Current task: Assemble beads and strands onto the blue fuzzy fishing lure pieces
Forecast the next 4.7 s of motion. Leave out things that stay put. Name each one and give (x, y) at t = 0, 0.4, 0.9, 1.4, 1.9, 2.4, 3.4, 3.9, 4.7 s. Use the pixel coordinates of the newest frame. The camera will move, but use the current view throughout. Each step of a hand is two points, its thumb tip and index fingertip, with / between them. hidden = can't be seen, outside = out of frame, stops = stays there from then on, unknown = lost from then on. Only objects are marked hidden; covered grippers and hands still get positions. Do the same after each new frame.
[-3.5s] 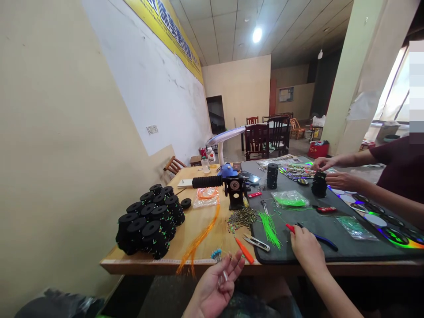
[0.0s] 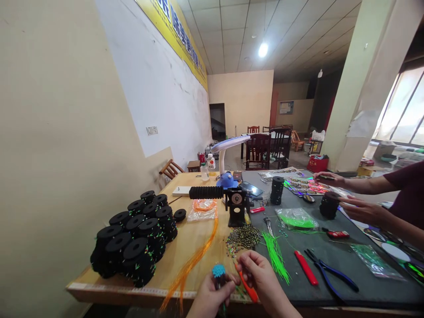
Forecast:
blue fuzzy-topped lure bundle: (219, 273) (210, 262) (208, 263) (207, 264) (208, 263) (208, 263) (208, 263) (207, 263) (205, 261)
left hand: (235, 282)/(234, 282) (226, 264)/(224, 266) (224, 264)/(223, 261) (224, 265)/(222, 260) (225, 265)/(222, 261) (225, 266)/(222, 261) (226, 265)/(223, 265) (225, 265)/(220, 264) (224, 262)/(219, 261)
right hand: (242, 253)/(240, 262) (230, 266)/(234, 280) (225, 272)/(226, 285) (224, 274)/(225, 287) (223, 275)/(226, 288) (223, 274)/(226, 288) (225, 272)/(227, 286) (226, 270)/(227, 282) (225, 271)/(229, 283)

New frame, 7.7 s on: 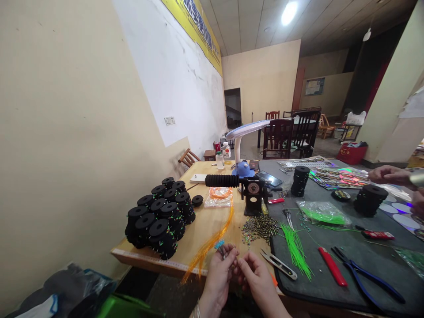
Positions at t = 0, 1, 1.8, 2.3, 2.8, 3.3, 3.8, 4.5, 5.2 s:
blue fuzzy-topped lure bundle: (219, 246) (219, 247) (220, 246) (221, 246) (221, 241) (219, 233) (219, 231) (219, 227) (221, 226)
left hand: (237, 248)/(233, 247) (237, 248)/(234, 247) (238, 248)/(234, 246) (239, 249)/(235, 247) (241, 244)/(234, 241) (237, 235)/(231, 234) (235, 232)/(230, 231) (234, 229)/(230, 228) (235, 227)/(232, 227)
right hand: (238, 258)/(240, 269) (238, 257)/(239, 267) (239, 256)/(240, 267) (239, 255)/(240, 267) (243, 242)/(238, 256) (233, 245)/(239, 252) (234, 243)/(238, 248) (232, 241)/(235, 240) (233, 235)/(237, 240)

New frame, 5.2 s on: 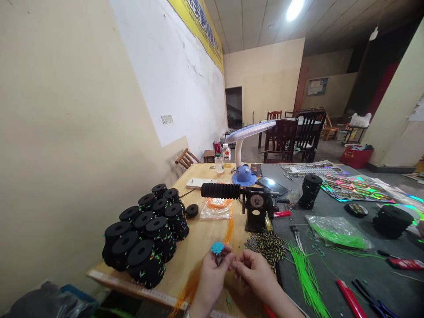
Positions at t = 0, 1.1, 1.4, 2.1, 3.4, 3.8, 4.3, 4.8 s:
blue fuzzy-topped lure bundle: (218, 250) (221, 246) (234, 259) (258, 298) outside outside outside (243, 313)
left hand: (234, 253)/(230, 251) (237, 249)/(232, 246) (248, 265)/(244, 264) (267, 296)/(267, 293) outside outside outside outside
right hand: (231, 263)/(237, 269) (235, 259)/(234, 256) (246, 235)/(244, 243) (268, 288)/(258, 278) outside/(269, 307) outside/(267, 306) outside/(266, 303) (328, 309)/(321, 296)

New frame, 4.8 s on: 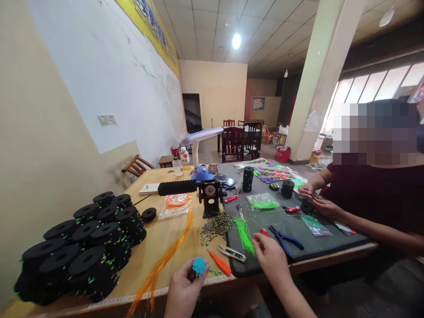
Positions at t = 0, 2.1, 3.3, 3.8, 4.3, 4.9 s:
blue fuzzy-topped lure bundle: (199, 267) (197, 258) (193, 261) (191, 262) (188, 264) (194, 265)
red lighter: (266, 234) (222, 258) (262, 233) (262, 240) stops
left hand: (209, 266)/(206, 270) (206, 257)/(203, 267) (206, 260)/(205, 262) (204, 259)/(203, 266) (194, 263)/(199, 269) (203, 264)/(208, 268)
right hand: (252, 241)/(250, 238) (221, 237)/(216, 267) (262, 237)/(260, 232) (203, 260)/(203, 261) (203, 254)/(209, 260) (199, 254)/(206, 259)

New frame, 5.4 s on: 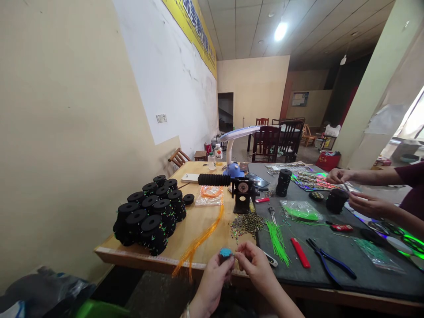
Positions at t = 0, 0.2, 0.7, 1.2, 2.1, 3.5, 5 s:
blue fuzzy-topped lure bundle: (225, 254) (223, 253) (221, 252) (223, 253) (220, 256) (213, 243) (216, 210)
left hand: (236, 256)/(232, 259) (235, 255)/(230, 257) (232, 253)/(229, 256) (234, 254)/(230, 255) (235, 255)/(233, 256) (227, 245)/(225, 244) (226, 207)/(223, 214)
right hand: (235, 251)/(238, 255) (237, 254)/(239, 253) (239, 254)/(240, 255) (239, 254)/(239, 254) (236, 255)/(235, 254) (233, 257)/(235, 267) (229, 233)/(227, 239)

